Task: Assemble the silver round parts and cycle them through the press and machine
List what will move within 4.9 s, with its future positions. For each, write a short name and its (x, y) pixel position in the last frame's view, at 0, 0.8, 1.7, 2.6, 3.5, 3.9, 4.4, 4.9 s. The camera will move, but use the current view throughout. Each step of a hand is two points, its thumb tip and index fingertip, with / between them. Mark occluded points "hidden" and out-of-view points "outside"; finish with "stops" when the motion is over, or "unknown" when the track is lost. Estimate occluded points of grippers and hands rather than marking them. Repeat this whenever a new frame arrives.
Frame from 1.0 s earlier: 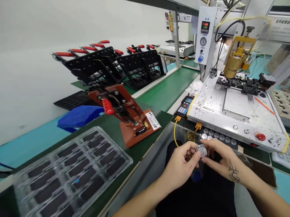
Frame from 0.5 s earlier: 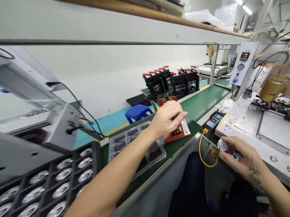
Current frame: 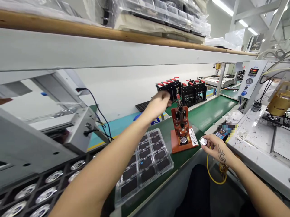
silver round watch case: (203, 142) (185, 139) (184, 141) (184, 141) (184, 141) hidden hidden hidden
silver round watch case: (184, 140) (170, 140) (153, 151) (195, 166) (205, 173) (200, 183) outside hidden
red-handled press lever: (178, 96) (178, 96) (184, 120) stops
left hand: (170, 94)/(172, 97) (173, 144)/(173, 141) (154, 157)/(157, 147) (194, 172)/(198, 160) (207, 184)/(206, 166) (207, 194)/(201, 176) outside (140, 191)/(140, 190)
right hand: (203, 146)/(202, 139) (185, 143)/(184, 138) (185, 117)/(176, 120) (202, 159)/(194, 161) (209, 166)/(202, 165) (203, 181)/(201, 178) (198, 192)/(196, 180) (207, 193)/(205, 186)

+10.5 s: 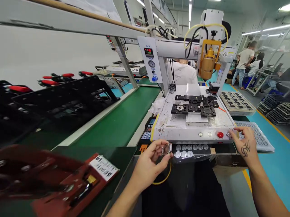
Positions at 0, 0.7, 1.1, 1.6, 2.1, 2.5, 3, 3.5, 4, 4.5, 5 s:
silver round watch case: (165, 149) (187, 160) (187, 158) (190, 160) (183, 168) (182, 172) (183, 175) (184, 174) (181, 172) (178, 171) (170, 178)
silver case back disc: hidden hidden hidden (202, 159) (197, 166) (193, 170) (185, 175) (185, 175) (182, 172) (179, 170) (173, 177)
left hand: (169, 154)/(166, 145) (189, 168)/(190, 158) (188, 167)/(190, 157) (194, 168)/(190, 157) (181, 167)/(185, 160) (181, 173)/(185, 162) (182, 175)/(186, 163) (185, 175)/(188, 163) (182, 176)/(184, 159) (180, 173)/(179, 174) (174, 179)/(174, 175)
right hand: (233, 129)/(235, 129) (192, 156)/(189, 154) (194, 161)/(192, 162) (203, 156)/(202, 156) (197, 162)/(201, 167) (194, 166)/(200, 172) (188, 170)/(193, 176) (189, 169)/(193, 175) (187, 173)/(184, 172) (180, 174)/(183, 171) (178, 183)/(167, 173)

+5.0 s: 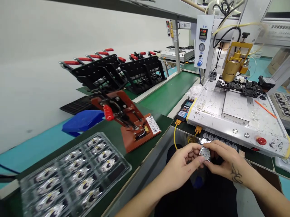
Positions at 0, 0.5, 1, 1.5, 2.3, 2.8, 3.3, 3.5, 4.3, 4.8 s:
silver round watch case: hidden hidden hidden (129, 138) (110, 148) outside outside outside (127, 190) (134, 187)
silver round watch case: (205, 154) (204, 156) (200, 144) (160, 130) (145, 131) (139, 135) stops
silver case back disc: (205, 154) (204, 156) (199, 145) (156, 131) (142, 132) (134, 138) hidden hidden hidden hidden
red-handled press lever: (108, 112) (108, 112) (94, 90) (81, 68) (94, 79) (94, 79) (73, 101) (88, 119) (102, 115) (102, 115)
left hand: (206, 156)/(204, 154) (204, 155)/(202, 154) (121, 112)/(128, 122) (28, 53)/(55, 67) (119, 149)/(118, 146) (36, 216)/(43, 199) outside outside (135, 209)/(135, 173) (135, 194)/(140, 171)
right hand: (206, 161)/(200, 148) (206, 162)/(199, 150) (201, 151)/(197, 140) (159, 136)/(158, 128) (143, 135)/(142, 130) (133, 121)/(143, 122) (34, 86)/(55, 101) (95, 129)/(83, 133) (134, 178)/(135, 176) (142, 177)/(140, 177)

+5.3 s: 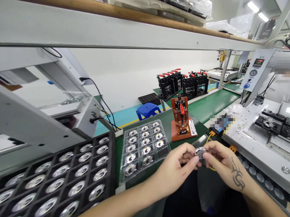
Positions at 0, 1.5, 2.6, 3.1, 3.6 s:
silver round watch case: (201, 154) (206, 155) (209, 158) (209, 158) (196, 159)
left hand: (203, 156)/(197, 158) (208, 158)/(201, 159) (211, 159)/(202, 161) (211, 160)/(203, 161) (201, 171)/(192, 166)
right hand: (203, 153)/(200, 154) (212, 154)/(205, 151) (213, 154)/(207, 152) (213, 154)/(208, 151) (202, 158)/(201, 160)

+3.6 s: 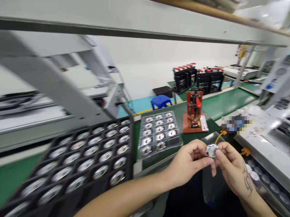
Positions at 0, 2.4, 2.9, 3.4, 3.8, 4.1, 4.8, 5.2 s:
silver round watch case: (161, 146) (161, 146) (161, 146) (162, 144) (174, 139) (255, 164) outside outside

